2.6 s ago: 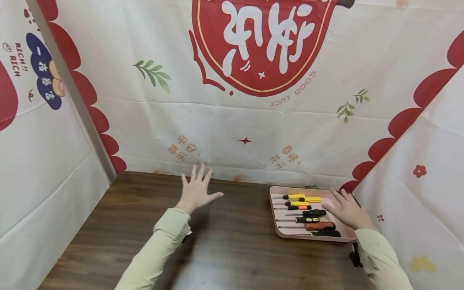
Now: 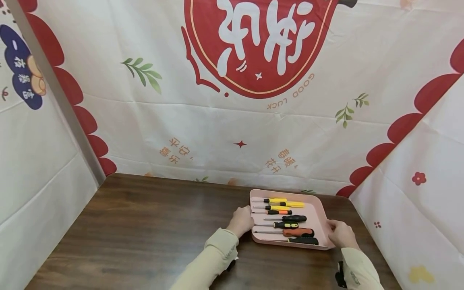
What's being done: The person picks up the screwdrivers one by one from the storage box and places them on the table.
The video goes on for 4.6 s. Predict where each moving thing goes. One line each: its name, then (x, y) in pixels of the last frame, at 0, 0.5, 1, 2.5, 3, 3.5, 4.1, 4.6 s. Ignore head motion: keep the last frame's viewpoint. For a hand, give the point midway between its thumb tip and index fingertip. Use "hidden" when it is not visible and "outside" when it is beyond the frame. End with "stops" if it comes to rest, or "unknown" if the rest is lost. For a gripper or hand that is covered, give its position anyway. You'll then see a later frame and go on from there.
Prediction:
pink plastic tray: (291, 219) (264, 216) (238, 214) (220, 213) stops
yellow-handled screwdriver: (271, 201) (248, 198) (225, 197) (207, 195) (210, 194) (210, 194) (216, 193) (217, 192)
yellow-handled screwdriver: (289, 204) (265, 201) (242, 200) (224, 198) stops
yellow-handled screwdriver: (273, 208) (249, 206) (225, 205) (205, 203) stops
left hand: (257, 216) (232, 215) (207, 212) (188, 211) (192, 201) (219, 190) (221, 196) (221, 195)
right hand: (337, 227) (312, 226) (286, 223) (267, 219) (266, 210) stops

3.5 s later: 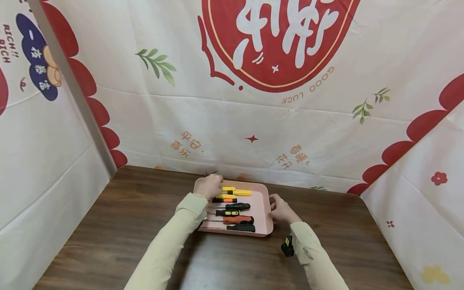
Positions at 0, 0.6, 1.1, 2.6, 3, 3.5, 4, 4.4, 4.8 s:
yellow-handled screwdriver: (225, 188) (228, 188) (228, 187) (222, 184) (216, 184) (202, 182) (186, 183) (178, 185) (177, 185)
left hand: (229, 185) (231, 191) (231, 190) (231, 186) (224, 185) (211, 184) (195, 185) (188, 186) (186, 187)

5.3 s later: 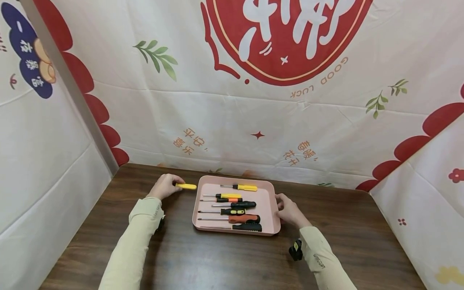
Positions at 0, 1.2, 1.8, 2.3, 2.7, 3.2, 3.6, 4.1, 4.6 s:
left hand: (191, 186) (192, 188) (192, 188) (192, 187) (197, 181) (215, 175) (235, 179) (249, 183) (255, 187)

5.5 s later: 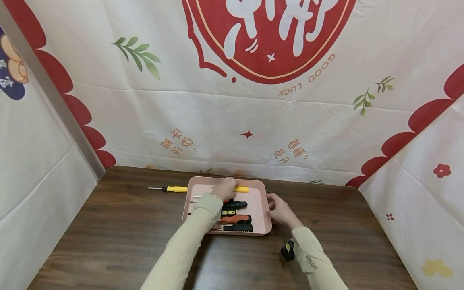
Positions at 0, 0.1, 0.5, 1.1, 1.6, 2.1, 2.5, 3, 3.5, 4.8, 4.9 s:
yellow-handled screwdriver: (237, 188) (237, 189) (237, 190) (237, 191) (238, 191) (232, 189) (222, 187) (207, 188) (191, 188) (167, 196) (167, 195)
left hand: (244, 191) (244, 191) (244, 192) (246, 191) (248, 191) (242, 189) (233, 188) (218, 188) (202, 188) (179, 195) (179, 195)

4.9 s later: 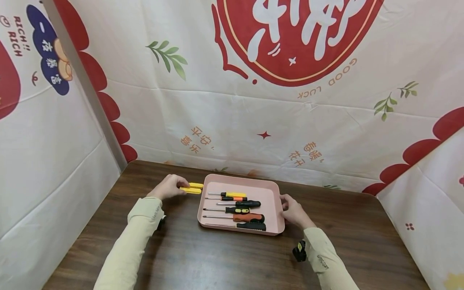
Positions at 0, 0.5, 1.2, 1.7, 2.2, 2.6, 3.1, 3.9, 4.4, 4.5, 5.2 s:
left hand: (195, 191) (194, 193) (196, 192) (196, 192) (196, 192) (196, 193) (204, 178) (239, 180) (244, 187) (244, 189) (240, 195)

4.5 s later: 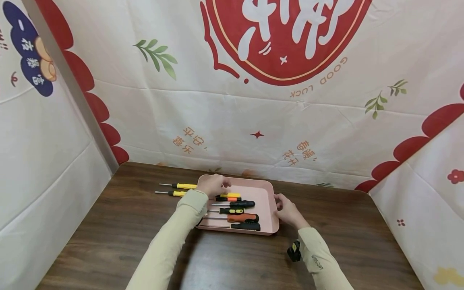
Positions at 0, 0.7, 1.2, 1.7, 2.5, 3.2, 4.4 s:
yellow-handled screwdriver: (223, 195) (226, 194) (226, 195) (226, 195) (215, 185) (199, 186) (173, 197)
left hand: (238, 189) (234, 196) (234, 196) (234, 195) (224, 186) (208, 187) (182, 198)

